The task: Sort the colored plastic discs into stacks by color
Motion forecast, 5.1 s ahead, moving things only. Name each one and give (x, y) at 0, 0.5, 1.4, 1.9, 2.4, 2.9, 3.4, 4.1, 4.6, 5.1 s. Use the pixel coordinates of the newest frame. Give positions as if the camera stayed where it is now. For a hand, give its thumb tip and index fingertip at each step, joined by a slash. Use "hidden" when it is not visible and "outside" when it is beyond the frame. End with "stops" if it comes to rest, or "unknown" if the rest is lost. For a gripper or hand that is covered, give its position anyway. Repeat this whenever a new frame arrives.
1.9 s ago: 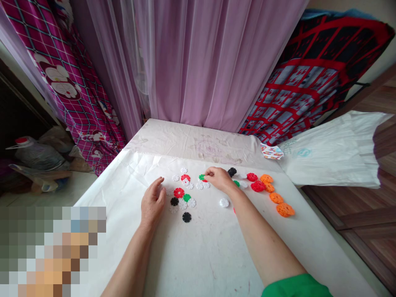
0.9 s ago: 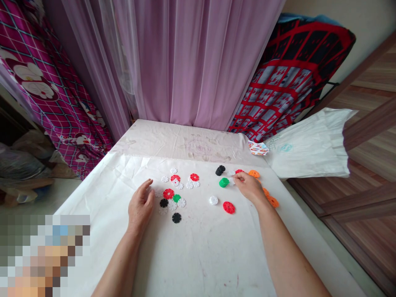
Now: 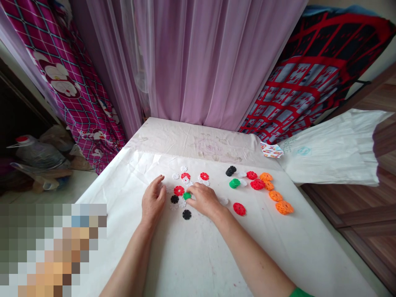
green plastic disc: (187, 196) (236, 179) stops
red plastic disc: (204, 176) (204, 176) (204, 176) (202, 175) (195, 192) (191, 192) (240, 196) (238, 206) stops
red plastic disc: (186, 176) (186, 176) (186, 176) (186, 176) (186, 176) (186, 176) (186, 176) (186, 176) (186, 175) (189, 168)
right hand: (188, 199)/(186, 195) (236, 183)/(237, 180) (210, 176)/(209, 171) (203, 177)/(204, 175) (207, 183)/(203, 181) (191, 196)/(193, 190) (237, 199)/(239, 196) (241, 205)/(242, 200) (186, 175)/(189, 173) (185, 171)/(189, 165)

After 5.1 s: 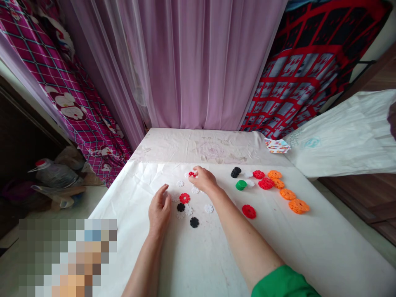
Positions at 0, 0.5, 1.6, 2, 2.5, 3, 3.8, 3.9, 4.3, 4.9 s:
red plastic disc: (192, 174) (257, 201) (250, 210) (250, 210) (250, 210) (250, 210) hidden hidden hidden hidden
red plastic disc: (184, 198) (184, 198) (185, 198) (186, 198) (195, 210) (198, 207) (249, 210) stops
black plastic disc: (194, 222) (194, 222) (194, 222) (194, 222) (194, 222) (194, 222) (194, 222) (194, 222) (194, 225) (247, 172)
left hand: (168, 195)/(168, 185) (169, 194)/(168, 185) (165, 195)/(166, 185) (163, 195)/(165, 185) (164, 195)/(165, 185) (166, 194)/(165, 185) (160, 195)/(160, 187) stops
right hand: (189, 178)/(192, 171) (256, 206)/(255, 199) (191, 200)/(182, 198) (187, 204)/(187, 197) (206, 212)/(197, 205) (198, 213)/(198, 208) (251, 209)/(246, 203) (236, 213)/(230, 209) (195, 230)/(194, 224) (245, 174)/(247, 172)

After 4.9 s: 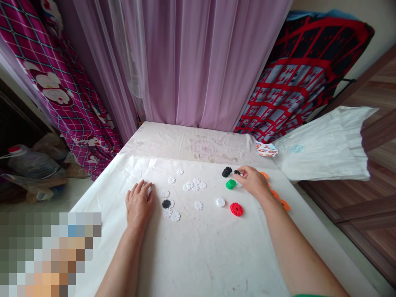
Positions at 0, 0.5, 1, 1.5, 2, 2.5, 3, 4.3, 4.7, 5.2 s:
black plastic disc: (238, 172) (228, 170) (228, 171) (228, 171) hidden hidden hidden hidden hidden hidden
black plastic disc: (166, 204) (166, 204) (166, 204) (168, 202) (230, 169) stops
white plastic disc: hidden hidden hidden hidden hidden hidden hidden hidden (197, 216) (206, 213)
bunch of white plastic discs: (184, 194) (184, 194) (184, 194) (184, 194) (184, 194) (184, 194) (183, 195) (191, 207) (188, 208) (188, 208)
left hand: (151, 192)/(151, 185) (151, 191)/(151, 185) (149, 193)/(152, 185) (150, 192)/(152, 185) (151, 191)/(152, 185) (171, 198)/(170, 185) (169, 190)/(167, 179) (186, 223)/(177, 202) (178, 227)/(172, 208) (162, 201)/(161, 189)
right hand: (235, 175)/(237, 172) (228, 169)/(230, 165) (168, 204)/(167, 199) (171, 199)/(168, 200) (234, 167)/(233, 166) (204, 168)/(198, 163) (191, 200)/(180, 191) (206, 212)/(201, 200) (201, 220)/(200, 211) (207, 214)/(208, 209)

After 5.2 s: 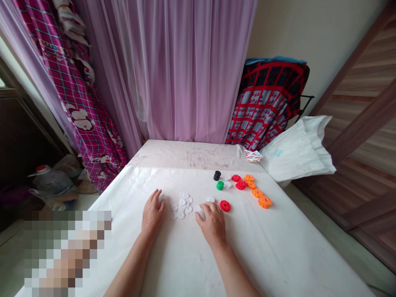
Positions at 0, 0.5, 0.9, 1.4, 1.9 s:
white plastic disc: (199, 210) (212, 200) (211, 199) (211, 200) hidden
white plastic disc: hidden hidden hidden (190, 210) (212, 199)
right hand: (200, 211)/(200, 206) (214, 201)/(214, 199) (214, 201)/(212, 198) (189, 212)/(191, 209) (214, 199)/(215, 198)

